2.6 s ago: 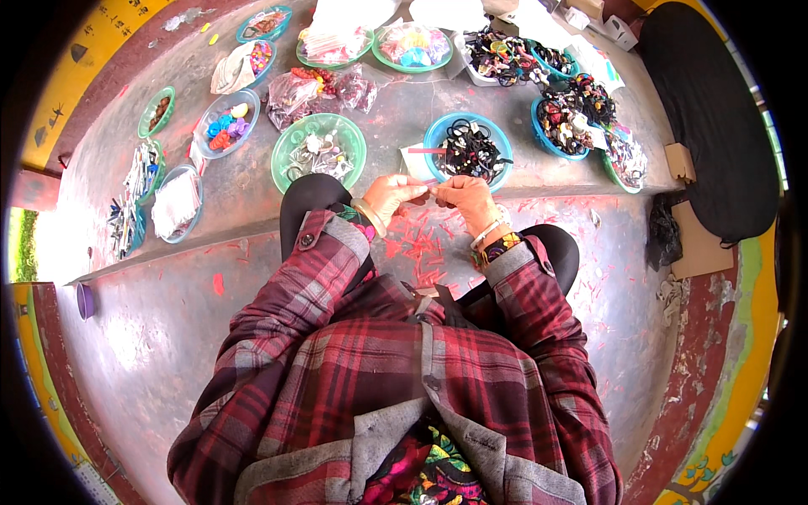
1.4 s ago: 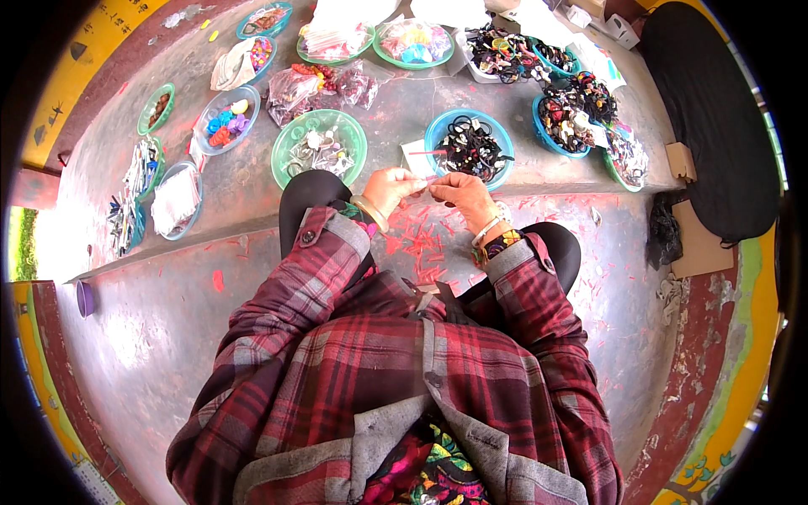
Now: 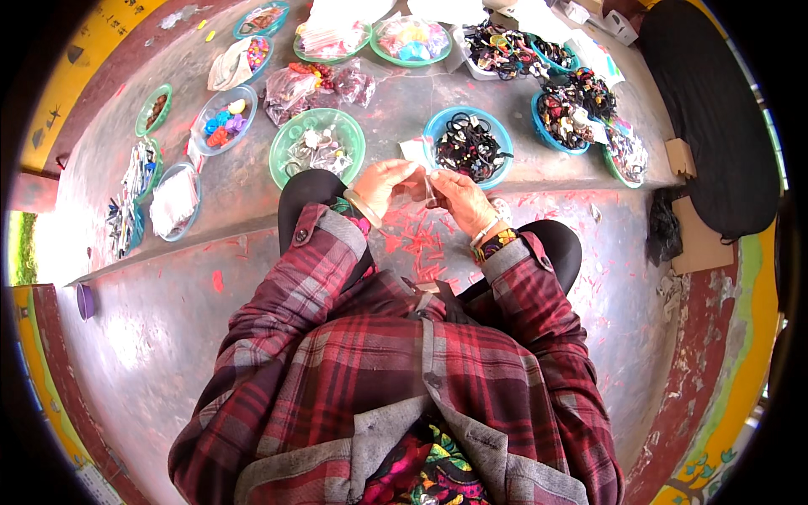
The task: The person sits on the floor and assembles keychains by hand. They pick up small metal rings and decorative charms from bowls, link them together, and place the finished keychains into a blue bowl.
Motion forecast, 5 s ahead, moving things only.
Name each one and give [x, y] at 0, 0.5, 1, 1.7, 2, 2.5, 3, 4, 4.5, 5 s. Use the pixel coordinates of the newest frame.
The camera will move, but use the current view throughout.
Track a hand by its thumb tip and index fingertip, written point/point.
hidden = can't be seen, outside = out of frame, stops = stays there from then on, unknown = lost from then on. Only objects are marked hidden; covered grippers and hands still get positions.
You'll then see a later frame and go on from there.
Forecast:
left hand: [412, 163]/[420, 168] [412, 165]/[415, 168] [415, 170]/[416, 173] [419, 173]/[421, 174] [416, 174]/[418, 173] [416, 175]/[421, 174] [410, 158]/[413, 160] [417, 175]/[420, 176] [415, 175]/[415, 177] [421, 183]/[422, 184]
right hand: [437, 175]/[422, 182] [435, 179]/[428, 184] [430, 186]/[426, 187] [424, 194]/[421, 194] [441, 177]/[438, 158] [437, 184]/[426, 171] [435, 186]/[435, 187] [431, 191]/[428, 191] [428, 192]/[428, 192] [437, 183]/[438, 164]

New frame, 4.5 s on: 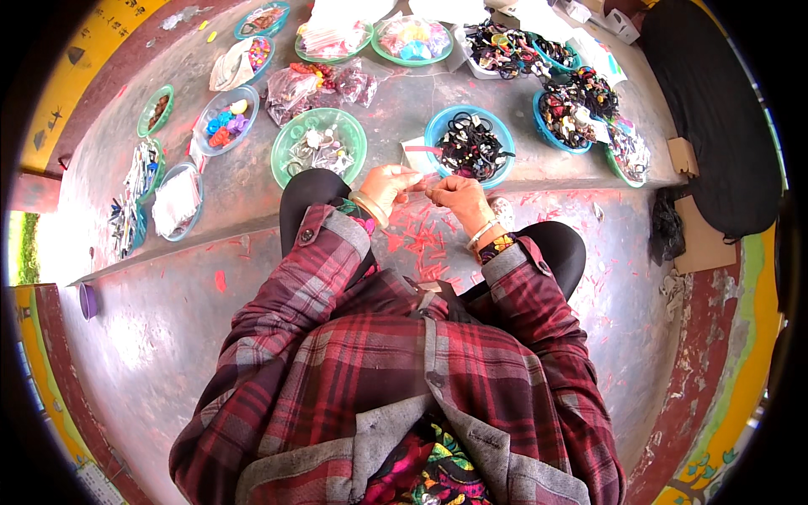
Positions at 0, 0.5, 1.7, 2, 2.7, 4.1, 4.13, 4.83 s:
small clear plastic bag with red strip: [420, 173] [424, 180] [418, 191] [419, 187] [420, 186] [420, 187] [421, 187] [433, 189]
black elastic hair tie with charm: hidden hidden hidden hidden hidden [492, 114] [493, 115] [477, 129]
left hand: [416, 175]/[417, 176] [422, 183]/[423, 184] [415, 183]/[420, 186] [404, 177]/[409, 181] [411, 184]/[414, 187] [415, 186]/[413, 189] [414, 185]/[412, 190] [432, 193]/[443, 186]
right hand: [429, 191]/[429, 191] [438, 182]/[438, 163] [432, 205]/[432, 201] [438, 193]/[439, 192] [490, 148]/[489, 148] [504, 109]/[502, 108] [506, 109]/[504, 107] [495, 116]/[487, 118]

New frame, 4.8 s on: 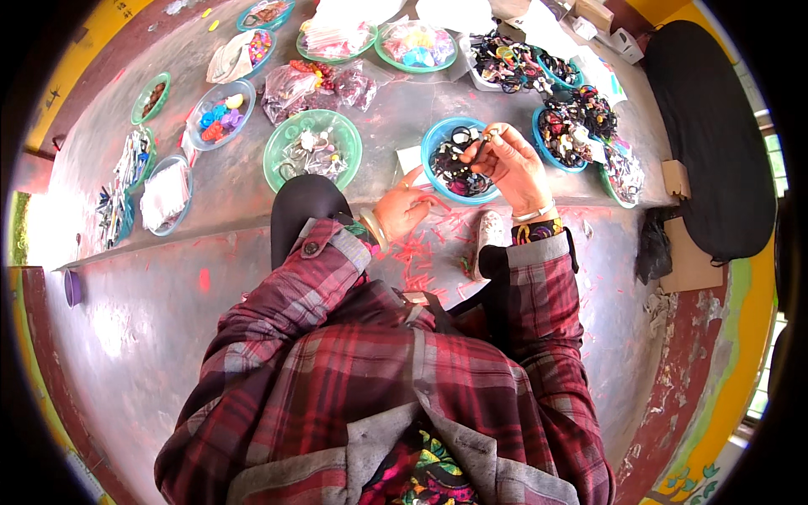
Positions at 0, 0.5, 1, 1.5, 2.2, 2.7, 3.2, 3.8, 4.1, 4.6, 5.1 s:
black elastic hair tie with charm: [478, 148] [451, 194] [442, 189] [445, 196] [453, 201] [450, 181] [429, 196] [429, 199] [426, 203] [426, 207] [426, 214]
right hand: [498, 135]/[490, 136] [474, 155]/[470, 153] [449, 170]/[447, 165] [442, 175]/[437, 177] [447, 178]/[443, 186] [453, 172]/[449, 172] [439, 189]/[438, 187] [441, 199]/[436, 197] [440, 204]/[433, 200] stops

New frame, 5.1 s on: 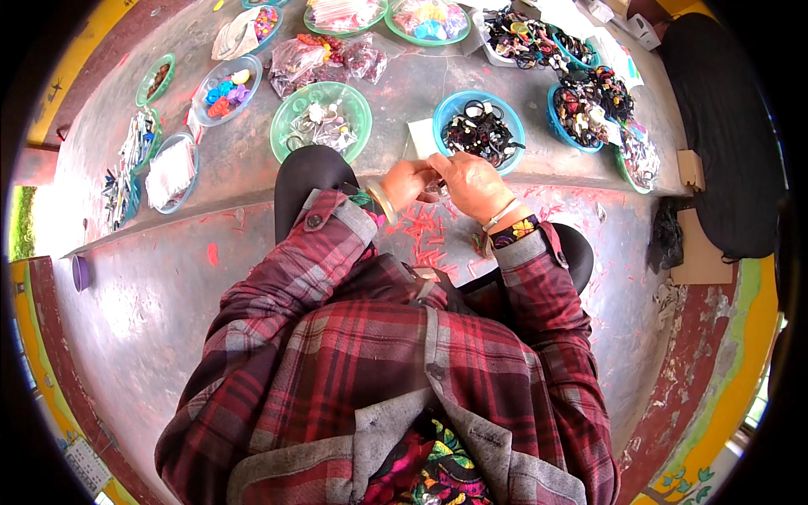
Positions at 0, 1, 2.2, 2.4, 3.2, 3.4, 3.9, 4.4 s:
black elastic hair tie with charm: [438, 187] [446, 168] [432, 189] [425, 187] [428, 186] [429, 187] [429, 193] [432, 199]
left hand: [435, 171]/[446, 172] [431, 166]/[444, 167] [427, 160]/[442, 165] [425, 157]/[441, 162] [427, 164]/[438, 170] [429, 167]/[441, 171] [428, 167]/[442, 166] [411, 162]/[428, 165]
right hand: [448, 178]/[444, 169] [460, 155]/[463, 145] [440, 171]/[437, 163] [431, 185]/[430, 175] [443, 180]/[437, 163] [445, 179]/[440, 165] [446, 179]/[443, 164] [437, 178]/[439, 171]

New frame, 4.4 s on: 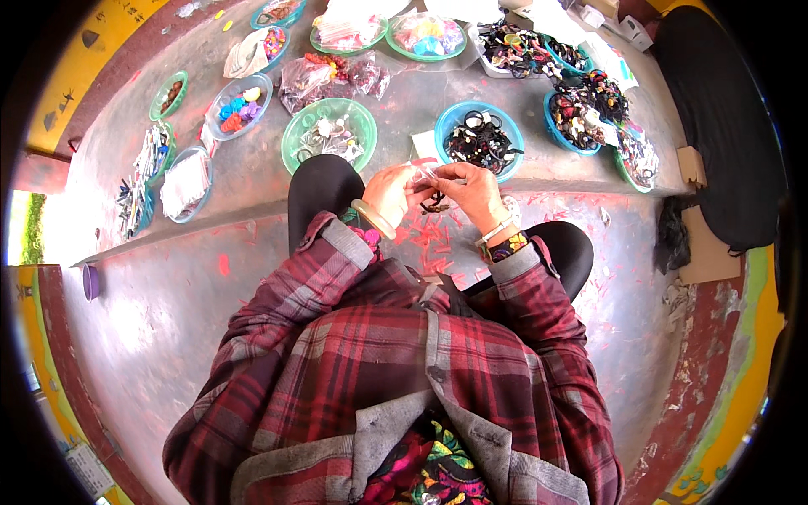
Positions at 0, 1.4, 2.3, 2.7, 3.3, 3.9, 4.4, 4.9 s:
black elastic hair tie with charm: [433, 201] [428, 204] [424, 204] [424, 202] [418, 206] [420, 204] [419, 210] [419, 212]
left hand: [412, 167]/[428, 169] [421, 182]/[426, 185] [410, 171]/[421, 174] [408, 169]/[419, 172] [414, 176]/[422, 177] [415, 195]/[424, 190] [417, 205]/[426, 197] [420, 206]/[429, 200]
right hand: [437, 181]/[439, 175] [448, 172]/[442, 176] [446, 174]/[439, 176] [446, 173]/[437, 174] [450, 173]/[449, 169] [429, 196]/[430, 192] [427, 208]/[430, 202] [428, 205]/[431, 202]

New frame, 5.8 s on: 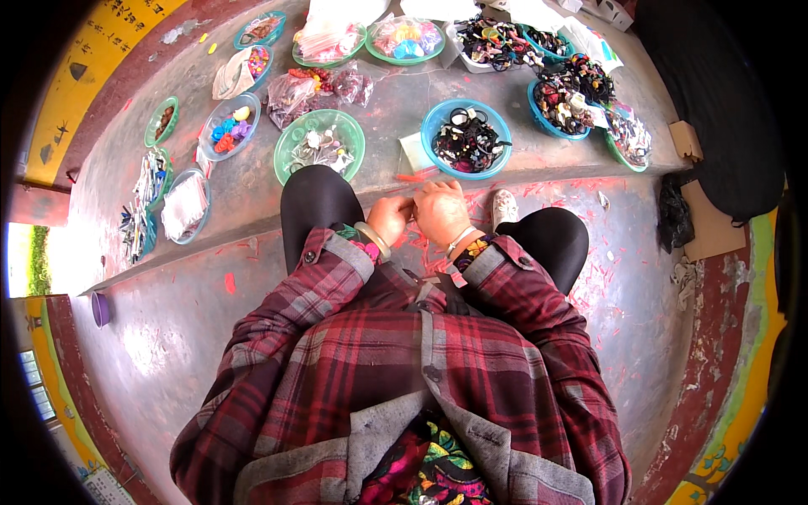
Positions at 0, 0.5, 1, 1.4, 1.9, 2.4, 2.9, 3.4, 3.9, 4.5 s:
black elastic hair tie with charm: [412, 215] [412, 210] [411, 212] [398, 204] [398, 202] [398, 201] [398, 201] [396, 202] [399, 203] [417, 207]
left hand: [412, 208]/[418, 204] [410, 202]/[417, 197] [410, 196]/[417, 194] [387, 181]/[391, 179] [385, 179]/[389, 177] [386, 179]/[390, 177] [384, 179]/[388, 177] [382, 179]/[387, 177] [384, 179]/[390, 178] [398, 182]/[405, 181]
right hand: [419, 206]/[423, 207] [420, 197]/[421, 194] [430, 185]/[428, 183] [455, 173]/[453, 173] [443, 193]/[445, 194] [428, 214]/[430, 193] [435, 202]/[425, 191] [433, 213]/[444, 218] [431, 199]/[427, 204] [426, 189]/[423, 187]

